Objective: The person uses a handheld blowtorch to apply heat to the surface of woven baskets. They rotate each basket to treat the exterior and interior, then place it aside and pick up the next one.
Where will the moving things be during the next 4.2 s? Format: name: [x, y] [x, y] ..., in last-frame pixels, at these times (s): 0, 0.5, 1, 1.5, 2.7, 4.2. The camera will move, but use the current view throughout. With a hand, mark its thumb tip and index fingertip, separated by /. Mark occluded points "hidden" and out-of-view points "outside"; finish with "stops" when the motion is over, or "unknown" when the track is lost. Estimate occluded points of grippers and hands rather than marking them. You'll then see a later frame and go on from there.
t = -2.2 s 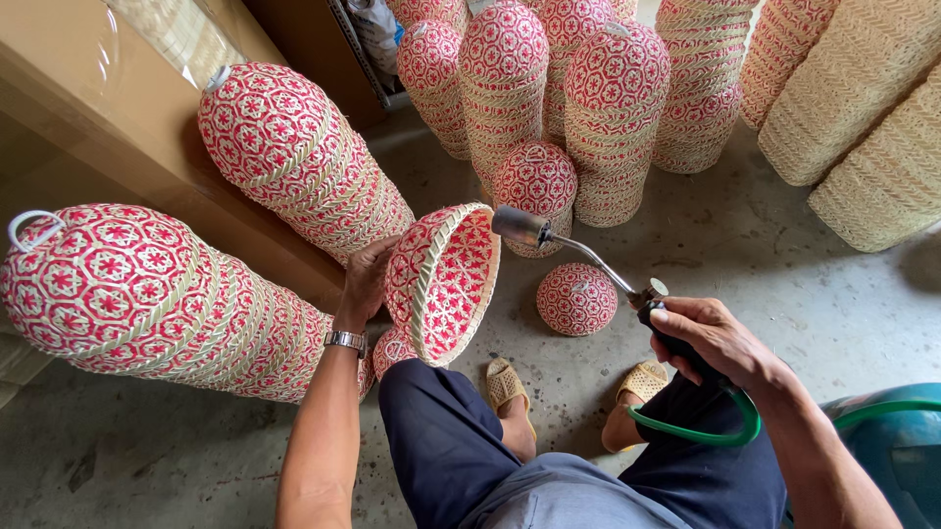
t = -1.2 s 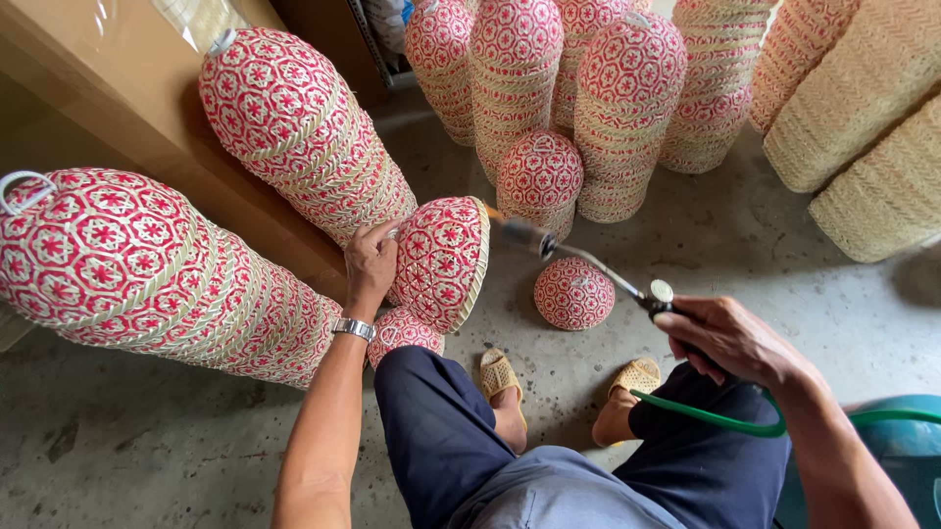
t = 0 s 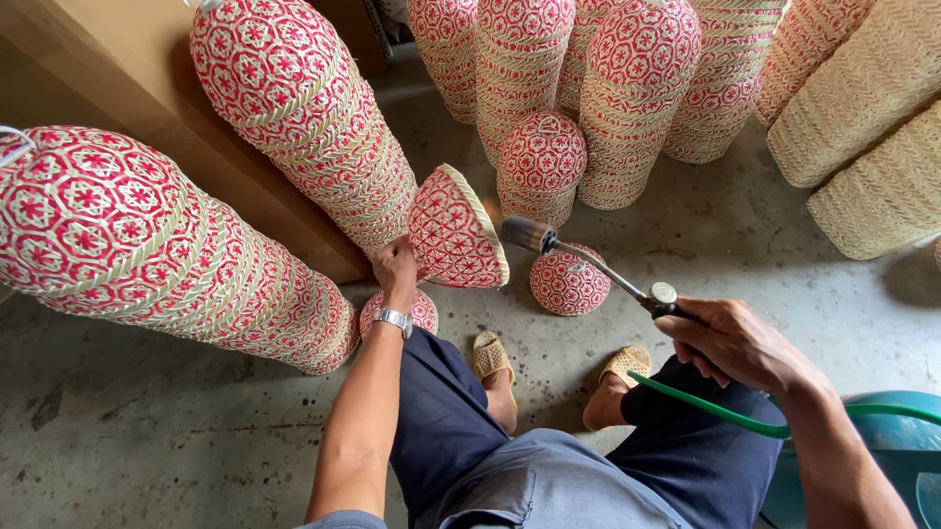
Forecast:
gas blowtorch with green hose: [613, 275] [615, 292] [634, 268] [597, 256] [574, 272] [560, 280]
red and white woven dome basket: [454, 231] [446, 206] [452, 202] [498, 236] [518, 254] [487, 229]
left hand: [403, 237]/[413, 235] [392, 226]/[406, 219] [398, 217]/[405, 209] [465, 253]/[467, 242] [471, 308]/[483, 281] [459, 296]/[444, 266]
right hand: [657, 319]/[677, 347] [674, 337]/[698, 371] [681, 312]/[688, 343] [637, 305]/[652, 330] [616, 325]/[624, 331] [591, 330]/[603, 336]

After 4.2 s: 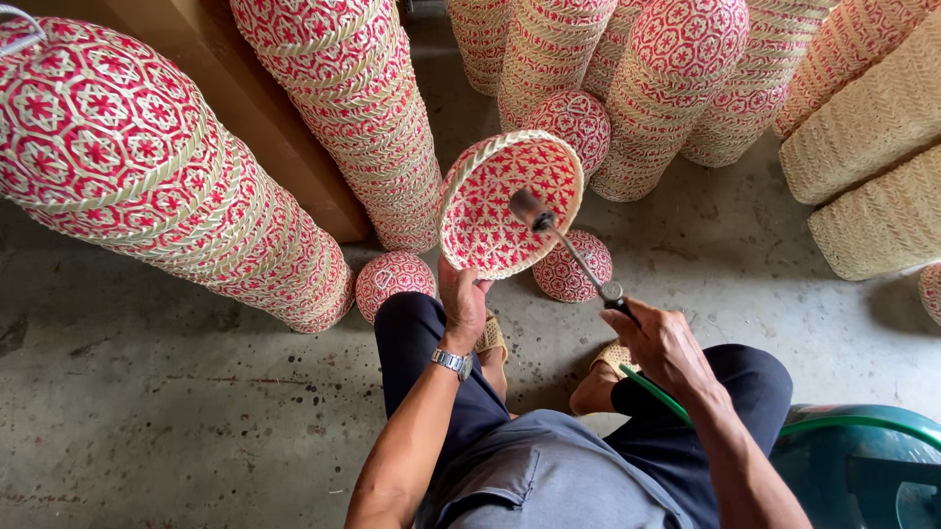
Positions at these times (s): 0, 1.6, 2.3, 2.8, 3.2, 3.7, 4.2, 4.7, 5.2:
gas blowtorch with green hose: [582, 263] hidden hidden hidden [675, 257] [645, 264] [614, 292] [622, 272] [642, 239]
red and white woven dome basket: [510, 204] hidden hidden [461, 206] [467, 213] [437, 190] [430, 177] [432, 184] [446, 199]
left hand: [473, 268]/[461, 237] [470, 318]/[479, 319] [432, 315]/[445, 320] [401, 221]/[417, 227] [371, 202]/[390, 201] [344, 208]/[365, 189] [351, 208]/[371, 186] [345, 190]/[362, 176] [370, 195]/[386, 213]

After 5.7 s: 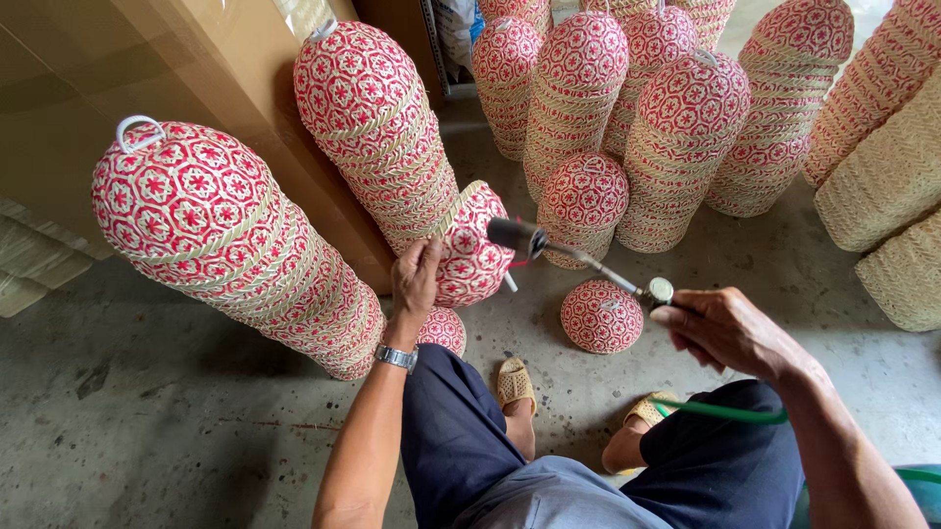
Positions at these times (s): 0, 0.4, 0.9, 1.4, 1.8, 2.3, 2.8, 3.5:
gas blowtorch with green hose: [609, 273] [608, 268] [605, 285] [609, 298] [628, 304] [669, 276] [616, 289] [678, 255]
red and white woven dome basket: [472, 247] [492, 240] [489, 248] [470, 226] [469, 223] [472, 238] [494, 232] [413, 287]
left hand: [433, 244]/[438, 265] [452, 251]/[469, 263] [457, 261]/[471, 260] [418, 253]/[431, 237] [403, 262]/[413, 246] [386, 249]/[400, 240] [442, 237]/[450, 235] [364, 317]/[370, 307]
right hand: [653, 308]/[682, 341] [647, 310]/[677, 342] [645, 333]/[667, 359] [652, 348]/[681, 382] [679, 343]/[701, 381] [719, 318]/[721, 349] [672, 317]/[705, 347] [710, 310]/[712, 331]

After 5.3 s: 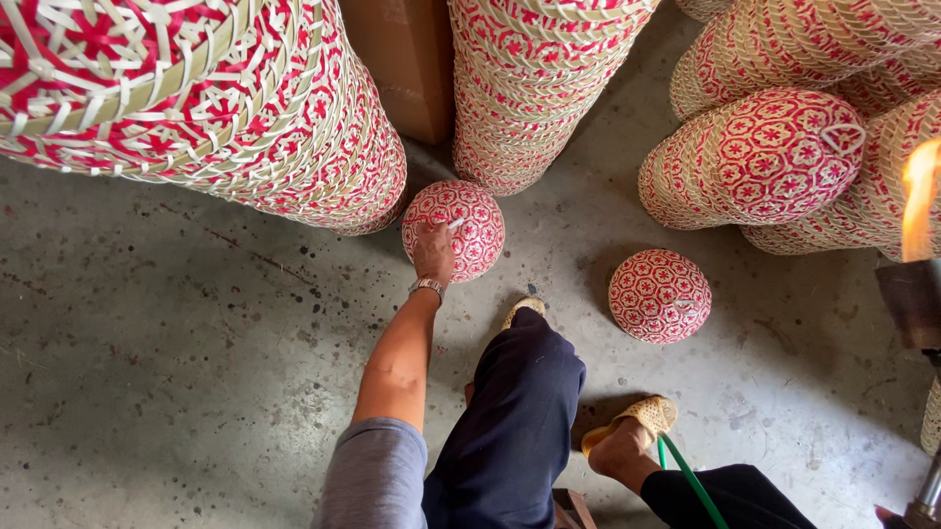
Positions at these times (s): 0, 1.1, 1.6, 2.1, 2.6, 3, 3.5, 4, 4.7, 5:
gas blowtorch with green hose: [926, 426] outside outside [918, 408] outside outside outside outside outside outside
red and white woven dome basket: [454, 231] [471, 251] stops
red and white woven dome basket: [659, 295] [635, 286] [593, 332] [637, 225] [634, 182] [638, 148] [636, 160] [613, 203] [562, 236] [587, 200]
left hand: [450, 229]/[445, 229] [689, 319]/[702, 306] [663, 315]/[662, 303] [667, 228]/[663, 239] [624, 239]/[629, 228] [616, 220]/[620, 220] [671, 214]/[672, 201] [752, 229]/[732, 208] [640, 243]/[657, 245] [665, 261]/[689, 257]
right hand: [900, 480]/[878, 480] outside [922, 438]/[913, 422] [925, 505]/[904, 528] outside outside outside outside outside outside

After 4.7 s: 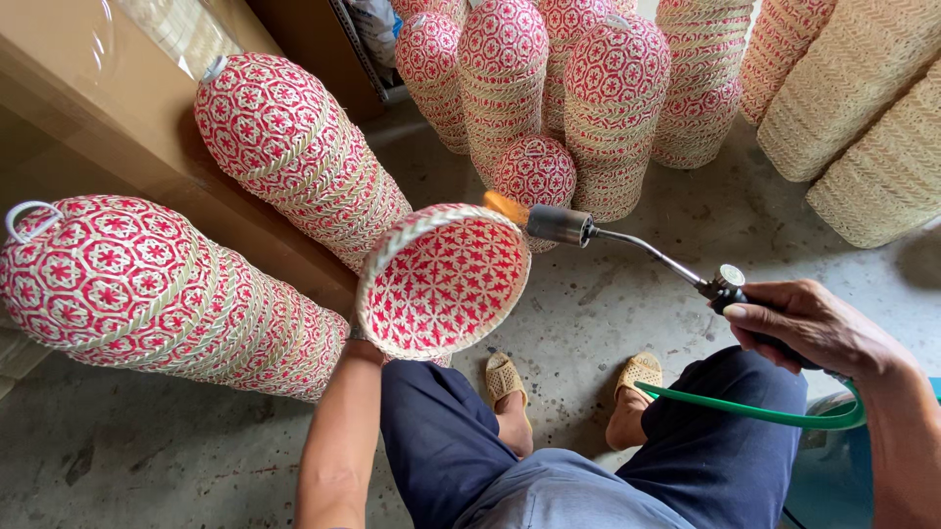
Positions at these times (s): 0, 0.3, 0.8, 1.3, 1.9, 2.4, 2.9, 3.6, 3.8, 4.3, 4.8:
gas blowtorch with green hose: [662, 257] [664, 267] [622, 233] [633, 197] [607, 198] [553, 295] [551, 302] [542, 308] [559, 325] [589, 296] [596, 278]
red and white woven dome basket: [444, 282] [440, 253] [490, 241] [529, 274] [569, 315] [512, 255] [476, 243] [468, 243] [448, 237] [455, 241] [475, 247]
left hand: [398, 245]/[411, 241] [412, 245]/[427, 237] [442, 243]/[463, 231] [501, 269]/[528, 257] [501, 312]/[509, 302] [478, 307]/[476, 292] [465, 304]/[449, 286] [472, 309]/[444, 283] [459, 301]/[429, 280] [443, 299]/[424, 286] [438, 287]/[432, 277]
right hand: [722, 304]/[749, 336] [722, 316]/[746, 347] [675, 293]/[685, 320] [615, 271]/[627, 272] [621, 262]/[645, 262] [591, 341]/[604, 347] [581, 342]/[595, 342] [571, 349]/[584, 351] [598, 362]/[611, 371] [623, 333]/[641, 363] [626, 319]/[640, 345]

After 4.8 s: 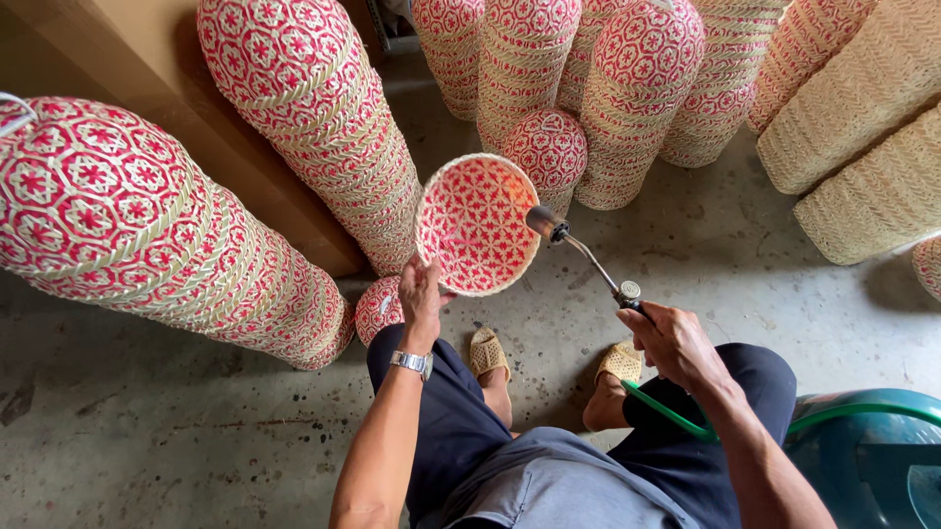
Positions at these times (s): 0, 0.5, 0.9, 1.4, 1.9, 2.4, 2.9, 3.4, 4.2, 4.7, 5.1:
gas blowtorch with green hose: [600, 269] [603, 266] [606, 289] [630, 225] [614, 229] [613, 283] [622, 271] [607, 290] [616, 266] [596, 270] [597, 296]
red and white woven dome basket: [476, 225] [503, 239] [509, 243] [527, 286] [525, 288] [470, 254] [444, 248] [431, 241] [431, 230] stops
left hand: [435, 262]/[427, 251] [454, 265]/[459, 260] [452, 255]/[459, 268] [456, 252]/[454, 280] [573, 406]/[542, 373] [425, 259]/[431, 271] [368, 256]/[382, 248] [354, 260]/[375, 249] [349, 244]/[365, 230] [367, 239]/[381, 237] [362, 244]/[377, 227]
right hand: [626, 312]/[636, 338] [620, 318]/[632, 336] [633, 338]/[642, 362] [617, 288]/[632, 307] [600, 288]/[609, 299] [659, 334]/[670, 363] [664, 322]/[676, 354] [654, 340]/[669, 368] [656, 318]/[661, 345] [642, 316]/[656, 345] [634, 334]/[648, 366]

